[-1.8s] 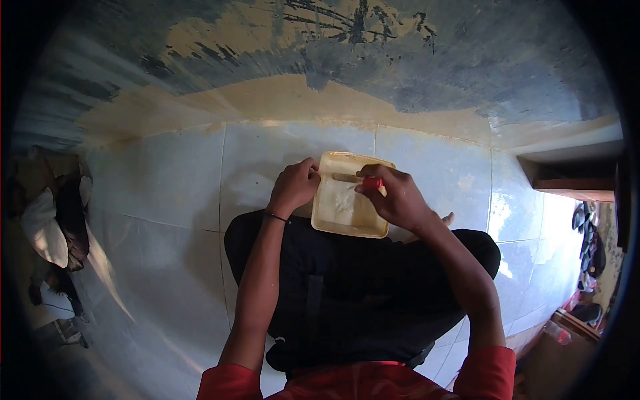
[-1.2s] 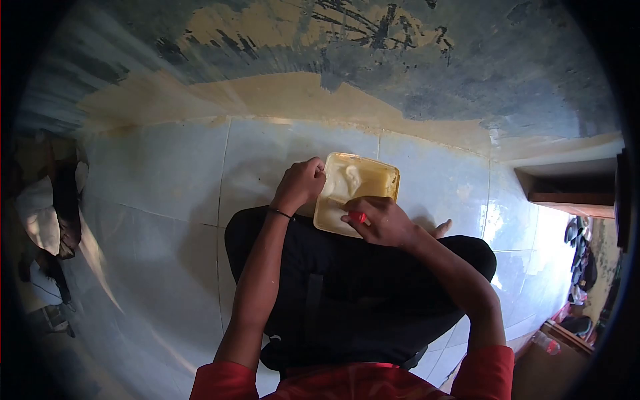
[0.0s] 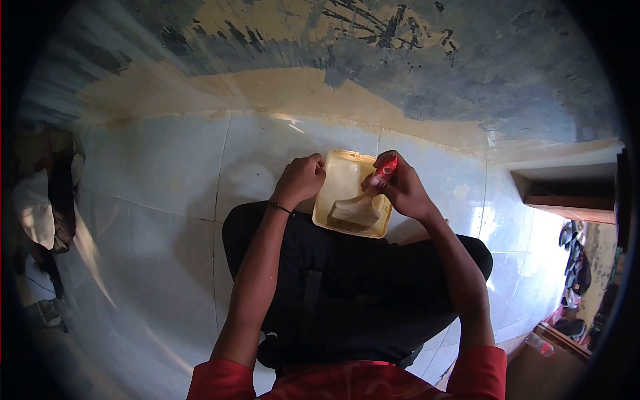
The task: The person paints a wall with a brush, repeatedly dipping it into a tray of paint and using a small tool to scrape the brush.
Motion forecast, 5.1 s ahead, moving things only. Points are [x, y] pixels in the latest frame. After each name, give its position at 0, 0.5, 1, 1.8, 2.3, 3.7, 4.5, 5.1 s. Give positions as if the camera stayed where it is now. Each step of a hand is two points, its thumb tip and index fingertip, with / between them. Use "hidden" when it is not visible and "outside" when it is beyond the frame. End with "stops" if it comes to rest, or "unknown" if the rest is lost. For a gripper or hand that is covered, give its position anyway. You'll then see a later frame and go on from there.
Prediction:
wide paintbrush with red-tipped handle: [365, 197] [369, 188] [360, 184] [354, 199] [372, 185] [367, 177] [343, 206] [359, 192]
right hand: [372, 177]/[378, 168] [370, 180]/[377, 166] [365, 195]/[362, 183] [355, 192]/[362, 178] [386, 164]/[388, 154] [368, 189]/[371, 176] [346, 211]/[350, 197] [371, 168]/[374, 165]

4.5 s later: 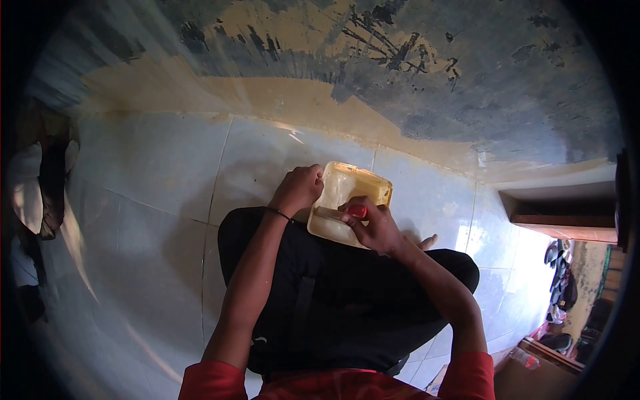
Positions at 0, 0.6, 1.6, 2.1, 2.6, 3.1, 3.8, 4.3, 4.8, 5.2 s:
wide paintbrush with red-tipped handle: [341, 215] [355, 204] [425, 184] [468, 192] [417, 199] [377, 192] [374, 186] [368, 189] [350, 207] [352, 197]
right hand: [343, 220]/[348, 208] [369, 181]/[371, 179] [482, 172]/[475, 160] [529, 192]/[521, 171] [459, 198]/[461, 182] [380, 193]/[386, 180] [378, 196]/[379, 183] [371, 196]/[372, 186] [355, 223]/[349, 213] [352, 212]/[354, 203]

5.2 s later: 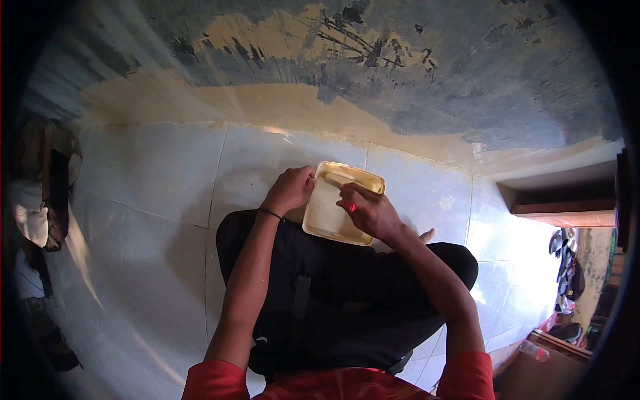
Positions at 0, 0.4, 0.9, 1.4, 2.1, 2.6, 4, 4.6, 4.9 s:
wide paintbrush with red-tipped handle: [342, 194] [357, 184] [361, 196] [365, 204] [348, 201] [347, 209] [327, 222] [344, 208] [349, 205]
right hand: [343, 209]/[344, 199] [358, 186]/[363, 177] [361, 186]/[368, 178] [367, 182]/[375, 177] [367, 179]/[368, 179] [352, 192]/[356, 183] [333, 233]/[330, 222] [348, 190]/[350, 188] [358, 183]/[358, 182]

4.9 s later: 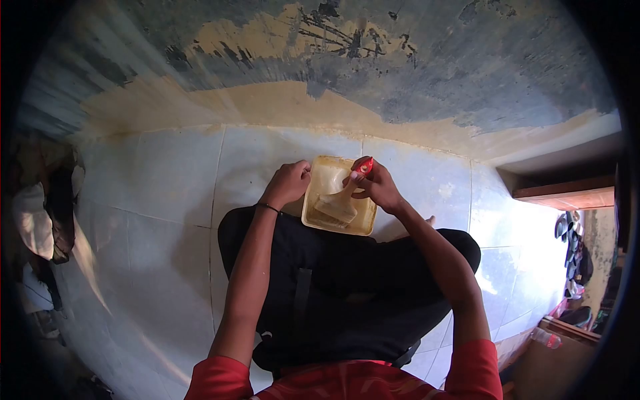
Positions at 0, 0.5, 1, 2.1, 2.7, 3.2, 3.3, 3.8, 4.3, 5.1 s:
wide paintbrush with red-tipped handle: [345, 195] [358, 179] [414, 165] [408, 168] [358, 182] [343, 192] [346, 191] [354, 188] [357, 188] [365, 185]
right hand: [352, 172]/[352, 171] [376, 158]/[376, 152] [479, 171]/[474, 150] [460, 150]/[457, 138] [368, 168]/[374, 165] [357, 180]/[363, 182] [362, 178]/[367, 179] [368, 175]/[371, 175] [374, 177]/[378, 176] [374, 165]/[376, 164]

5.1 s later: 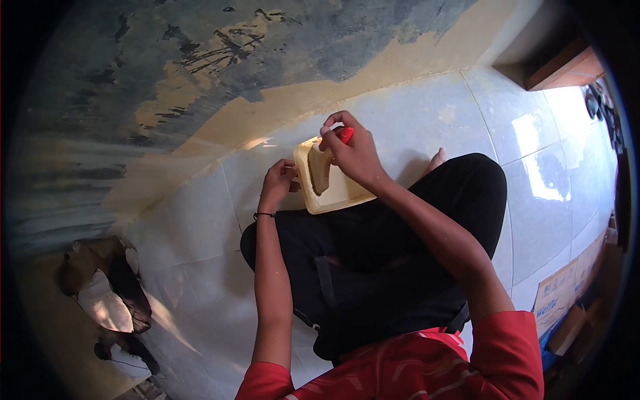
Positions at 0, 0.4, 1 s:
right hand: [323, 133]/[328, 130] [317, 146]/[331, 138] [324, 114]/[331, 137]

